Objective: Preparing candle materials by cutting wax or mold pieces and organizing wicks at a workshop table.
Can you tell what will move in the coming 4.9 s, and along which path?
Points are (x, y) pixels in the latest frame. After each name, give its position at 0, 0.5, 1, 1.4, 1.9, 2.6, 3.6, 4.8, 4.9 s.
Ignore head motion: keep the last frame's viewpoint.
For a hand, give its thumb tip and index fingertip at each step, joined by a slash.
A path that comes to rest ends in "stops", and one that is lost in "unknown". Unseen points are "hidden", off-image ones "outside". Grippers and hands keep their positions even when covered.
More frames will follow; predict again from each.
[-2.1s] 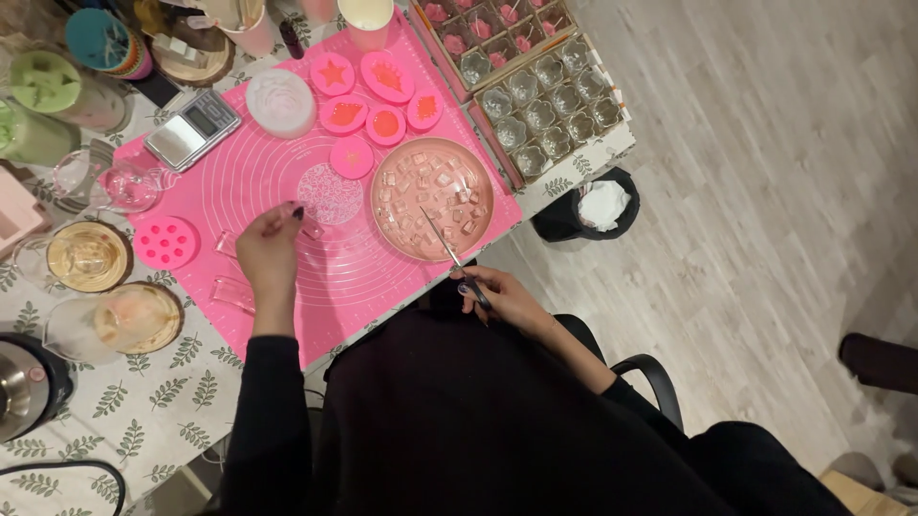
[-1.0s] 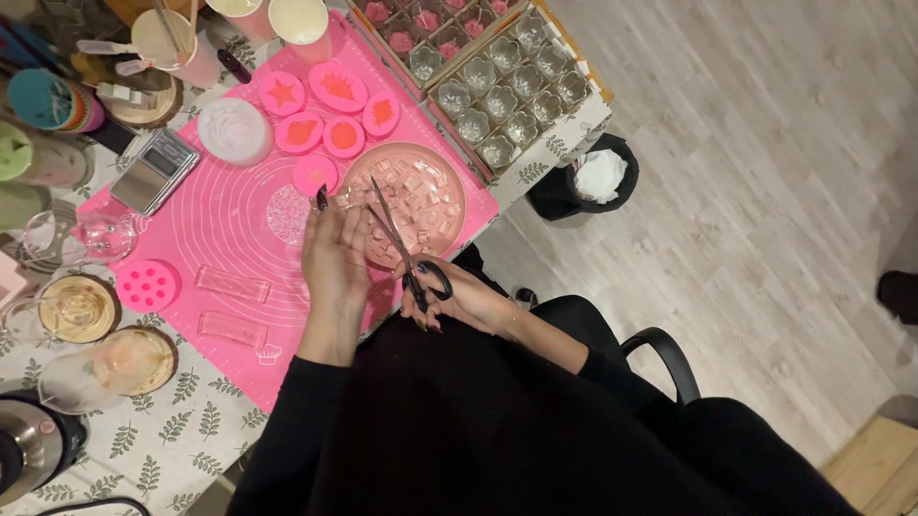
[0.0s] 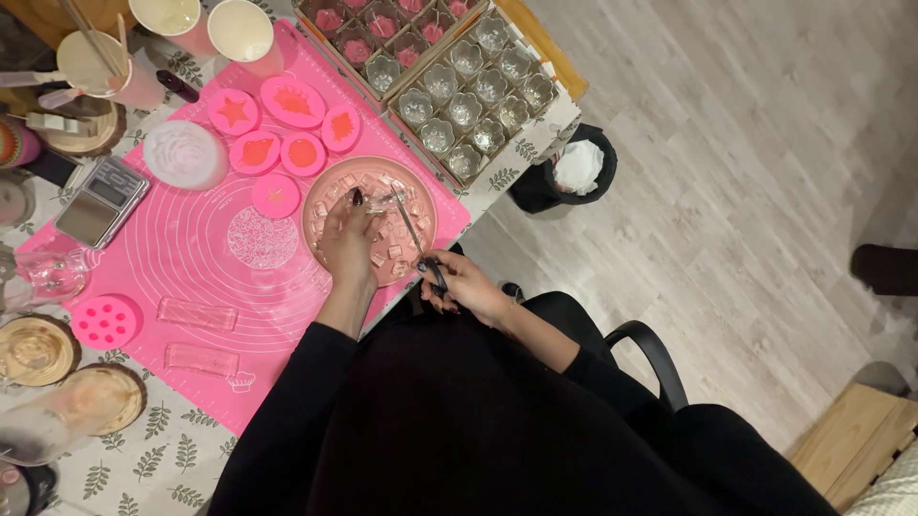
black-handled scissors: (420, 248) (425, 250) (415, 263) (408, 258) (414, 251) (427, 249) (391, 275) (378, 268) (378, 269)
narrow clear gel wax strip: (382, 202) (349, 200) (349, 207) (360, 210) (371, 204) (343, 214) (330, 214) (335, 224) (332, 227)
left hand: (361, 206)/(355, 197) (334, 211)/(330, 201) (335, 216)/(332, 205) (346, 220)/(340, 204) (357, 210)/(355, 205) (323, 219)/(323, 214) (315, 239)/(323, 230) (327, 242)/(321, 224) (323, 240)/(323, 227)
right hand: (422, 269)/(414, 265) (429, 262)/(420, 267) (428, 269)/(415, 285) (420, 268)/(412, 282) (421, 274)/(412, 261) (432, 261)/(422, 265) (404, 284)/(386, 294) (387, 289)/(377, 287) (389, 291)/(379, 277)

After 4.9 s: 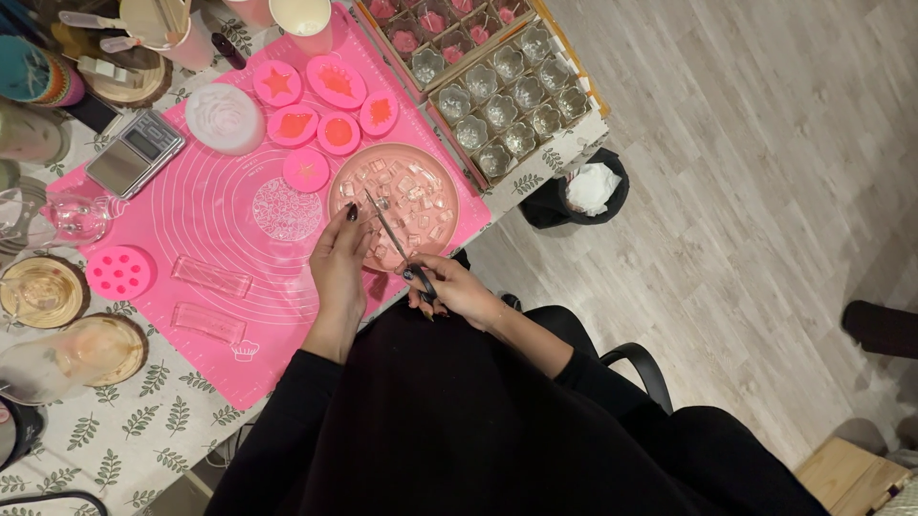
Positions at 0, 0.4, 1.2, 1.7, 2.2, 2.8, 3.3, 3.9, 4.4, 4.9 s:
black-handled scissors: (403, 255) (408, 259) (411, 266) (408, 260) (416, 255) (402, 260) (400, 255) (432, 245) (455, 244) (444, 252)
left hand: (352, 221)/(351, 208) (341, 230)/(341, 220) (345, 228)/(348, 211) (352, 227)/(340, 213) (342, 216)/(338, 215) (353, 216)/(344, 209) (354, 211)/(343, 208) (341, 206)/(338, 201) (338, 197)/(334, 195) (217, 275)/(186, 287)
right hand: (412, 278)/(402, 264) (411, 274)/(404, 277) (419, 279)/(403, 285) (417, 282)/(405, 282) (422, 274)/(417, 280) (412, 280)/(400, 281) (414, 275)/(399, 273) (446, 256)/(431, 266) (468, 256)/(447, 265) (457, 267)/(439, 270)

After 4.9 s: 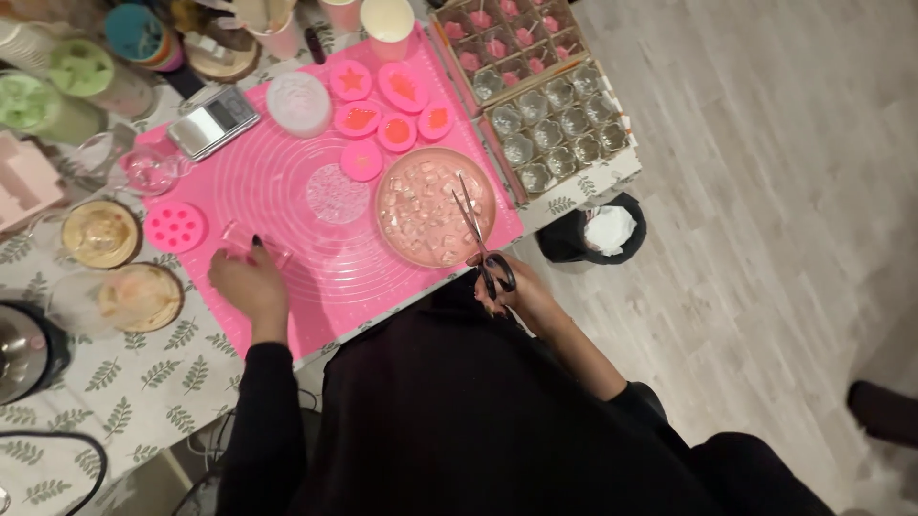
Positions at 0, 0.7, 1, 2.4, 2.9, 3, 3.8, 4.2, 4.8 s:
black-handled scissors: (480, 247) (437, 257) (423, 254) (388, 278) (387, 301) (385, 302) (381, 301) (374, 294) (372, 288)
clear gel wax strip: (258, 242) (258, 242) (257, 246) (260, 266) (244, 309) (259, 314) (268, 302) (262, 301) (261, 317)
left hand: (255, 244)/(224, 251) (246, 238)/(213, 217) (248, 236)/(237, 237) (241, 233)/(242, 213) (200, 253)/(188, 209) (211, 259)/(195, 212) (245, 258)/(228, 217) (222, 266)/(198, 217) (213, 273)/(195, 221)
right hand: (493, 261)/(472, 264) (444, 273)/(428, 273) (433, 269)/(414, 271) (401, 325)/(381, 295) (399, 349)/(372, 310) (398, 350)/(369, 308) (402, 355)/(364, 309) (393, 341)/(361, 301) (395, 321)/(372, 291)

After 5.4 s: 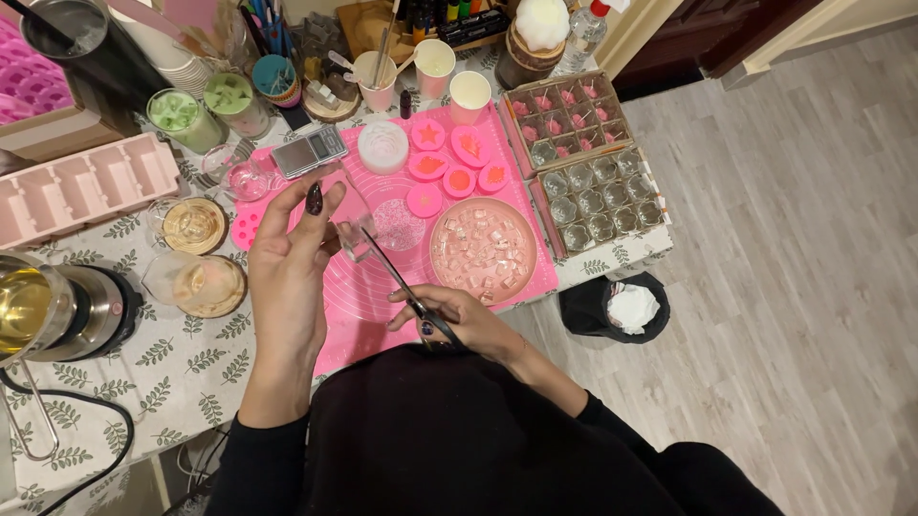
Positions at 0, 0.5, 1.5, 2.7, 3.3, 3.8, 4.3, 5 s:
black-handled scissors: (407, 290) (413, 277) (400, 268) (410, 274) (403, 271) (395, 281) (439, 280) (497, 310)
clear gel wax strip: (351, 212) (359, 208) (350, 210) (364, 212) (366, 214) (355, 258) (340, 271) (447, 237)
left hand: (317, 207)/(317, 180) (329, 204)/(330, 186) (317, 203)/(311, 181) (341, 215)/(342, 192) (346, 227)/(336, 198) (339, 262)/(335, 244) (332, 286)/(337, 272) (426, 236)/(427, 221)
right hand: (418, 338)/(391, 296) (423, 324)/(395, 283) (412, 324)/(386, 281) (422, 325)/(394, 288) (411, 319)/(390, 286) (402, 295)/(384, 297) (456, 290)/(425, 293) (514, 318)/(476, 328)

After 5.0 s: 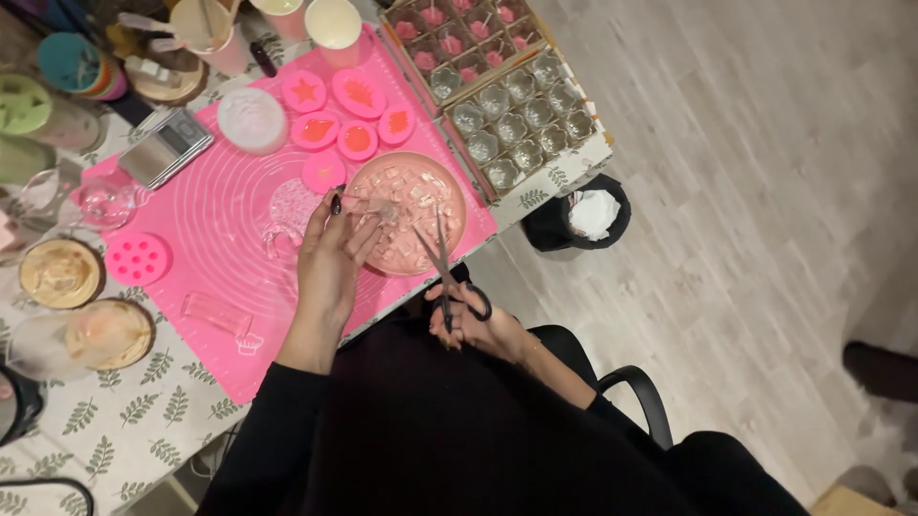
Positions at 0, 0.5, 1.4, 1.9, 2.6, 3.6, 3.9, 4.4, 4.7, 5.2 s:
black-handled scissors: (446, 275) (443, 251) (452, 258) (440, 253) (438, 249) (439, 251) (437, 244) (432, 249) (440, 247) (441, 256)
clear gel wax strip: (367, 208) (393, 196) (381, 187) (396, 189) (399, 194) (392, 193) (395, 195) (385, 195) (373, 194) (391, 188)
left hand: (340, 217)/(338, 194) (368, 205)/(364, 192) (360, 186)/(361, 186) (376, 195)/(374, 189) (379, 202)/(377, 197) (371, 199)/(378, 196) (377, 202)/(383, 203) (371, 200)/(383, 203) (361, 196)/(369, 197) (371, 197)/(377, 194)
right hand: (466, 281)/(429, 299) (462, 259)/(429, 277) (461, 261)/(445, 287) (454, 264)/(433, 291) (445, 267)/(430, 267) (454, 262)/(432, 282) (446, 258)/(429, 269) (437, 272)/(424, 267) (447, 266)/(432, 268) (457, 266)/(431, 277)

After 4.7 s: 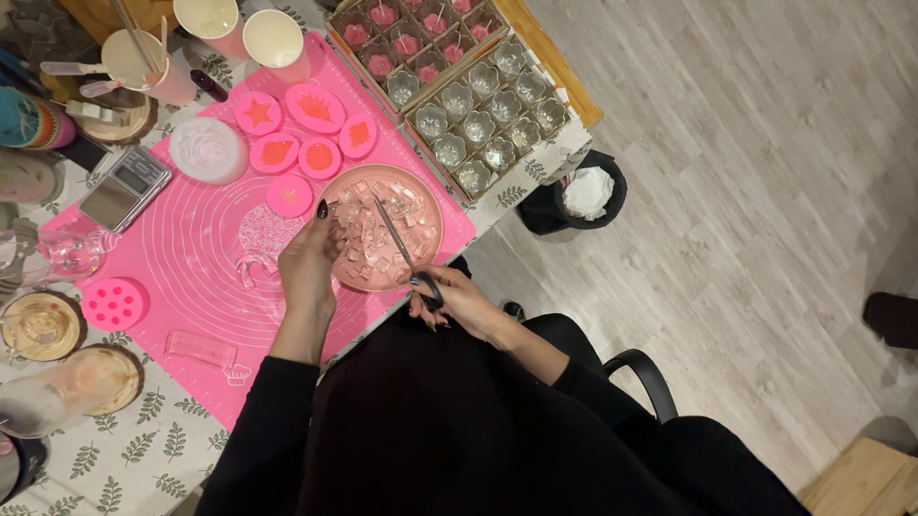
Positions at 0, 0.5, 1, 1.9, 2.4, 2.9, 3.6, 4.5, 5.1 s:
black-handled scissors: (409, 259) (407, 272) (403, 264) (404, 262) (394, 263) (395, 261) (412, 255) (407, 259) (370, 288)
clear gel wax strip: (336, 211) (349, 205) (360, 212) (348, 210) (356, 211) (361, 210) hidden hidden hidden
curled clear gel wax half-strip: (255, 267) (255, 267) (255, 267) (255, 267) (255, 267) (255, 267) (255, 267) (255, 267) (254, 291)
left hand: (322, 216)/(333, 213) (328, 219)/(336, 213) (343, 225)/(353, 224) (330, 221)/(342, 220) (341, 223)/(354, 221) (351, 219)/(353, 216) (347, 206)/(335, 200) (249, 272)/(219, 264) (272, 286)/(265, 282)
right hand: (417, 280)/(404, 282) (422, 282)/(401, 294) (409, 279)/(399, 286) (414, 269)/(399, 281) (399, 284)/(388, 279) (400, 288)/(389, 281) (423, 266)/(402, 272) (418, 269)/(411, 282) (385, 298)/(370, 307)

